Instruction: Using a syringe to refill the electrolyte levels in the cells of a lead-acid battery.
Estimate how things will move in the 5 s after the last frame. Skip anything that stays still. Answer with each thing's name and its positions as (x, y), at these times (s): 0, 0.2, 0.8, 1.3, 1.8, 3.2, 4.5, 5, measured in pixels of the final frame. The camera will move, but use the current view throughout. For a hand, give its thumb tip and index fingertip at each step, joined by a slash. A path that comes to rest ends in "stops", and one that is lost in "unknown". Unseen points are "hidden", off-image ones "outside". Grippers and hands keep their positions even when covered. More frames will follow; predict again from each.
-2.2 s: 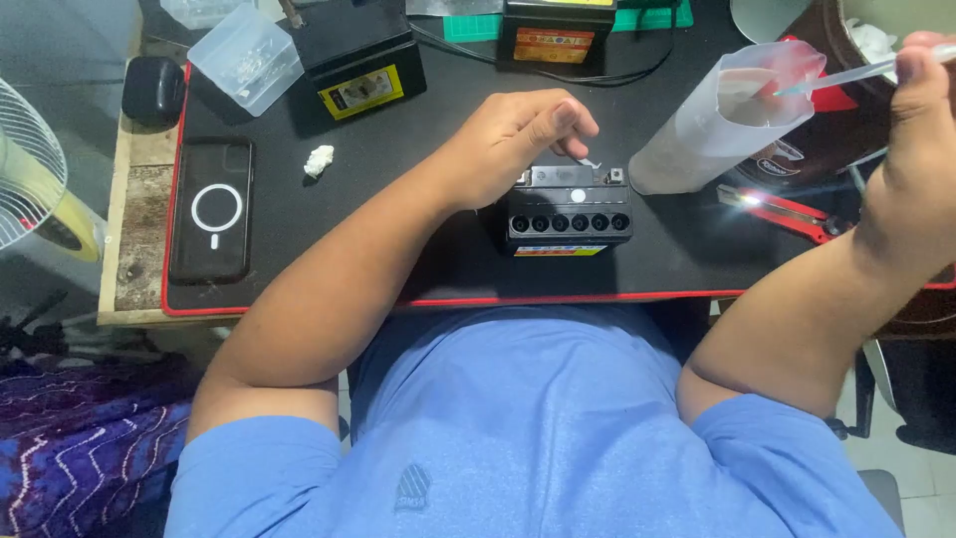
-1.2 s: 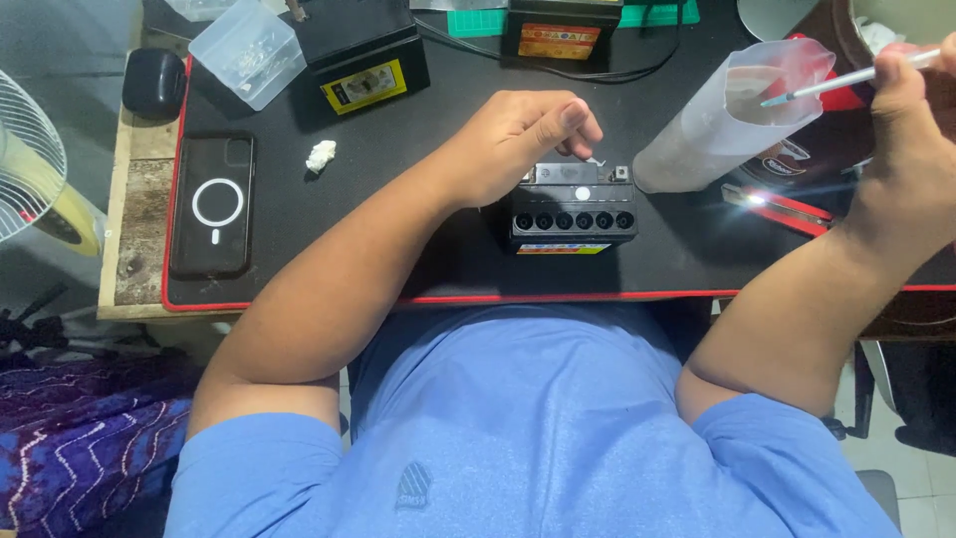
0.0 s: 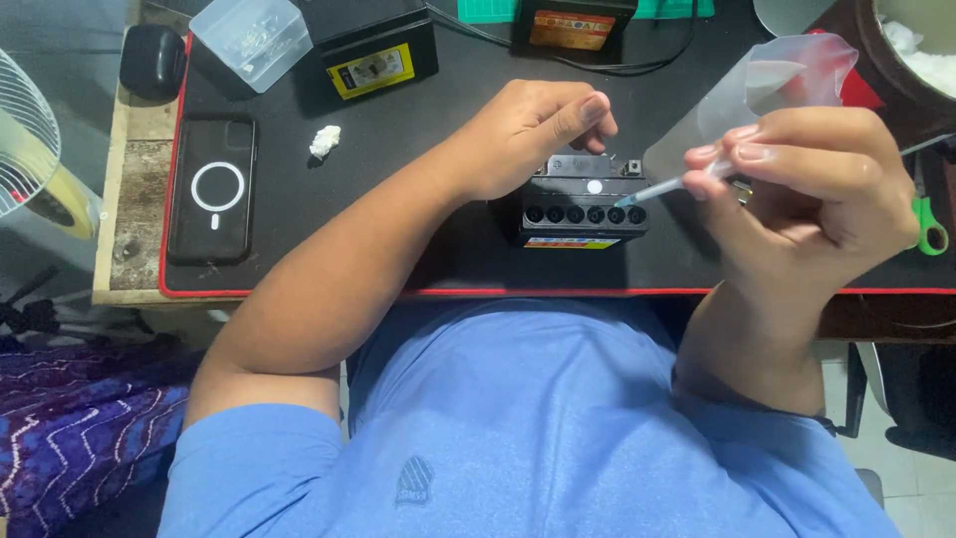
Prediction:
clear plastic syringe with blue tip: (675, 182) (651, 186) (615, 191) (614, 192) (629, 181) (609, 189) (621, 182) (625, 183)
left hand: (598, 101)/(604, 147) (597, 102)/(606, 146) (596, 104)/(608, 145) (597, 103)/(607, 144) (597, 103)/(607, 147) (599, 106)/(610, 148) (611, 201)/(622, 188) (610, 202)/(617, 193)
right hand: (683, 161)/(745, 160) (655, 165)/(708, 160) (617, 161)/(643, 161) (610, 170)/(642, 163) (637, 156)/(680, 147) (616, 163)/(636, 164) (633, 154)/(651, 159) (628, 157)/(654, 154)

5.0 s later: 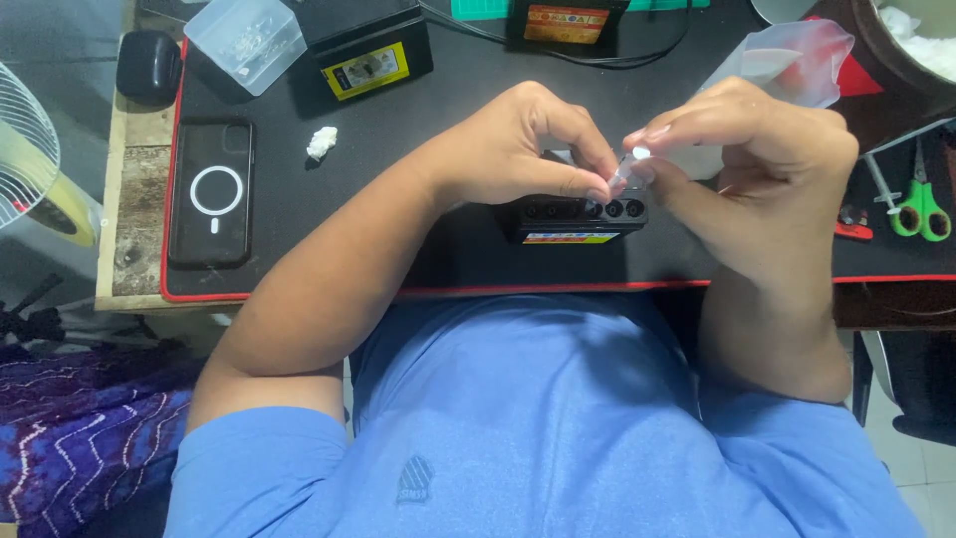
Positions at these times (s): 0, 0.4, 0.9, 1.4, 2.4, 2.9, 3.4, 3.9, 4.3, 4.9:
clear plastic syringe with blue tip: (620, 176) (626, 169) (633, 160) stops
left hand: (606, 196)/(613, 187) (605, 197)/(615, 188) (604, 198)/(618, 188) (603, 199)/(615, 189) (603, 198)/(613, 189) (604, 198)/(614, 190) (604, 198)/(616, 189) (602, 198)/(608, 188) (602, 198)/(607, 189) (565, 80)/(613, 100)
right hand: (622, 150)/(648, 147) (639, 129)/(680, 125) (660, 110)/(736, 81) (694, 87)/(778, 57) (706, 102)/(776, 63) (706, 96)/(774, 62) (708, 94)/(772, 68) (608, 180)/(725, 41) (591, 174)/(715, 59) (603, 166)/(718, 65)

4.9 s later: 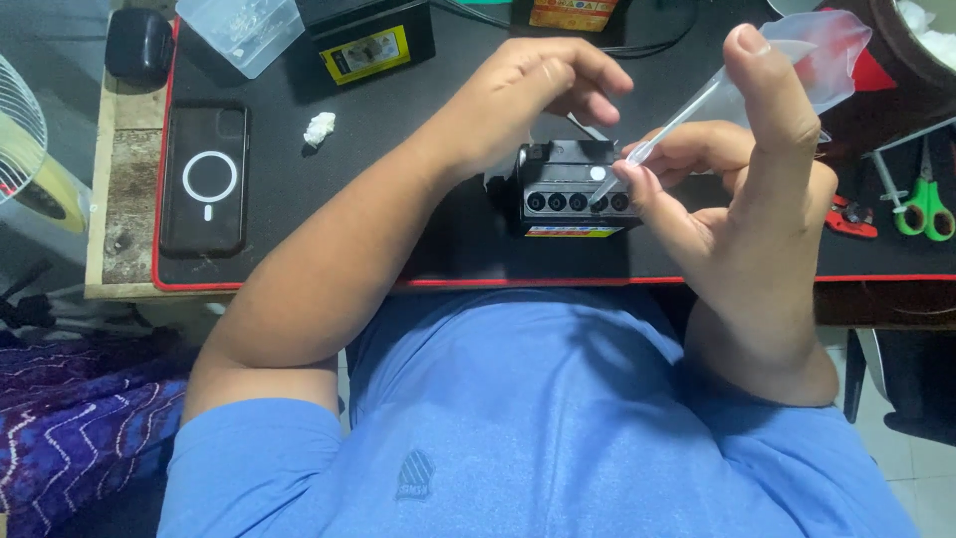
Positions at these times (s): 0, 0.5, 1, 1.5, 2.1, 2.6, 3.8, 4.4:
clear plastic syringe with blue tip: (647, 148) (691, 139) (921, 62) (887, 43) (887, 45) (903, 48) (658, 161) (654, 164)
right hand: (614, 157)/(742, 53) (660, 138)/(859, 16) (943, 81)/(898, 71) (935, 33)/(910, 44) (930, 44)/(925, 9) (941, 69)/(896, 61) (668, 130)/(703, 116) (656, 141)/(690, 124)

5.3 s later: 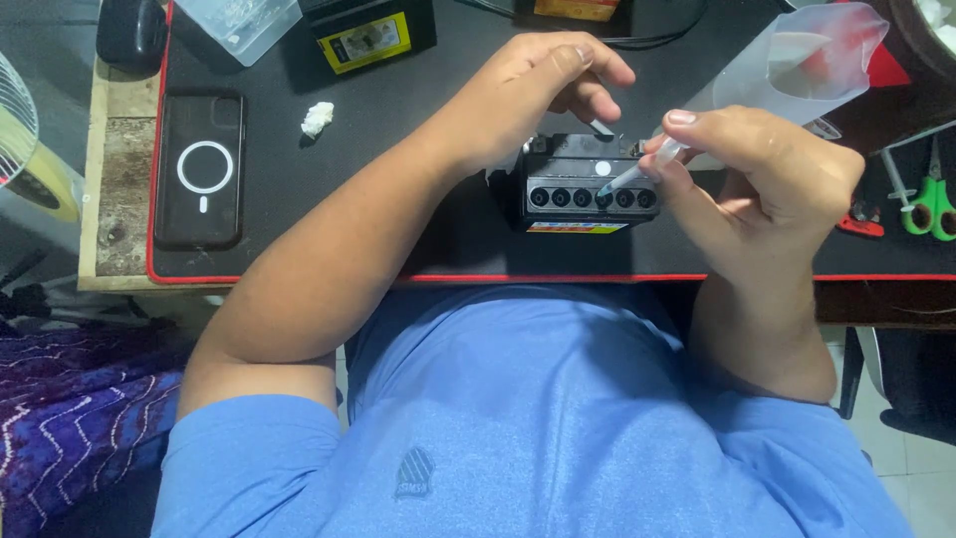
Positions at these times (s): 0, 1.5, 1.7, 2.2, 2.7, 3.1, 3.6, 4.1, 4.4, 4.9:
clear plastic syringe with blue tip: (639, 169) (630, 171) (632, 169) (632, 173) (635, 170) (644, 164) (655, 157) stops
left hand: (588, 51)/(629, 84) (615, 194)/(630, 173) (617, 193)/(630, 175) (617, 197)/(637, 171) (611, 196)/(629, 177) (612, 198)/(624, 179) stops
right hand: (647, 142)/(671, 123) (639, 157)/(647, 143) (636, 152)/(642, 147) (633, 147)/(659, 144) (640, 138)/(687, 129) (654, 120)/(747, 102) (725, 102)/(823, 56) stops

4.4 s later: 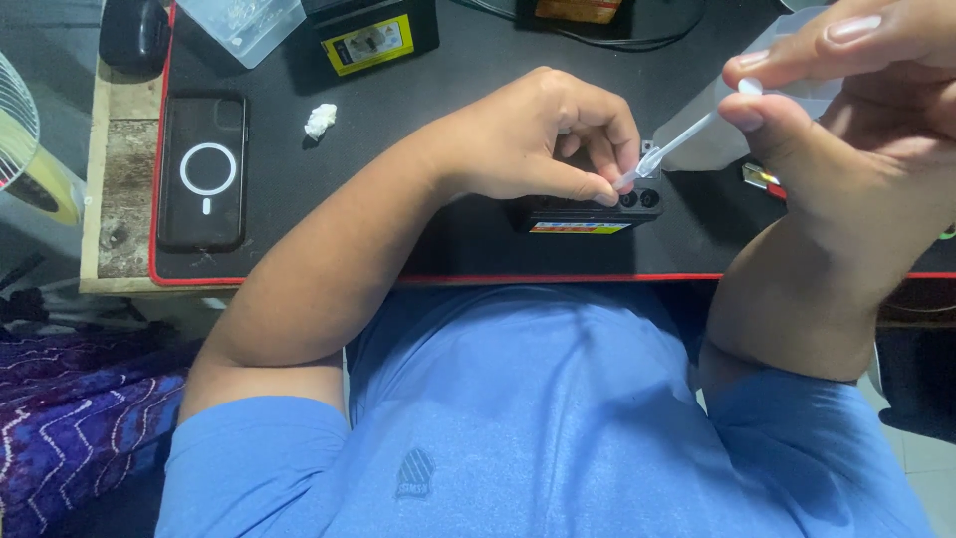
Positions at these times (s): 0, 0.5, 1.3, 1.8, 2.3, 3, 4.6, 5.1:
clear plastic syringe with blue tip: (659, 154) (659, 154) (659, 153) (660, 153) (660, 154) (657, 153) (748, 134) (828, 87)
left hand: (615, 201)/(625, 179) (613, 199)/(625, 178) (613, 199)/(622, 181) (612, 199)/(622, 181) (612, 198)/(621, 180) (614, 197)/(622, 178) (573, 55)/(618, 88) (576, 57)/(615, 93)
right hand: (725, 104)/(827, 54) (721, 103)/(826, 56) (724, 101)/(823, 56) (727, 106)/(821, 68) (726, 105)/(823, 66) (630, 178)/outside (729, 121)/outside unknown

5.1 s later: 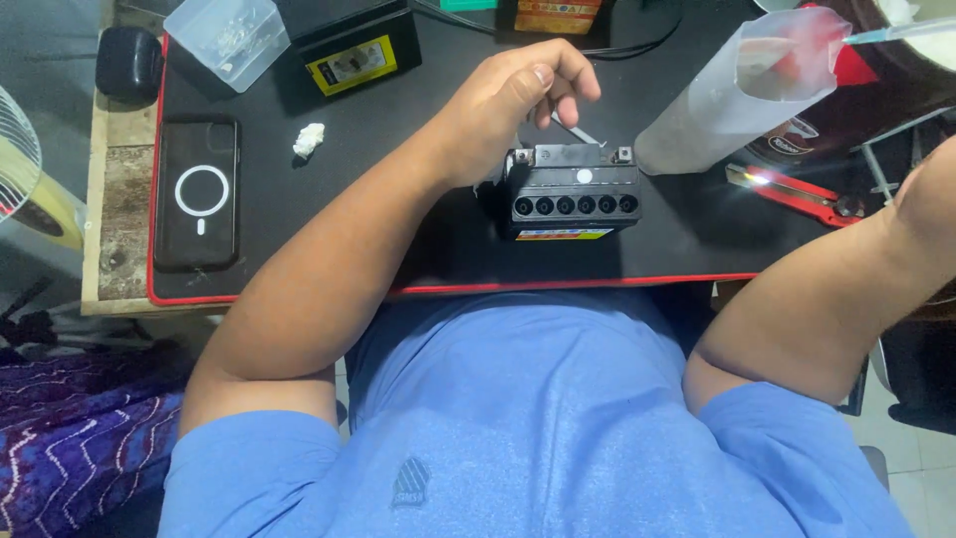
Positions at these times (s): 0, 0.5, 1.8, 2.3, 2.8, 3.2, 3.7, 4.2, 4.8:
clear plastic syringe with blue tip: (800, 86) (864, 47) hidden (700, 163) (661, 165) (636, 173) (608, 180) (612, 178) (619, 175)
left hand: (548, 69)/(592, 100) (550, 68)/(590, 105) (554, 72)/(591, 111) (561, 75)/(594, 113) (562, 79)/(593, 115) (563, 79)/(593, 116) (566, 79)/(594, 116) (574, 151)/(599, 137) (599, 201)/(611, 178)

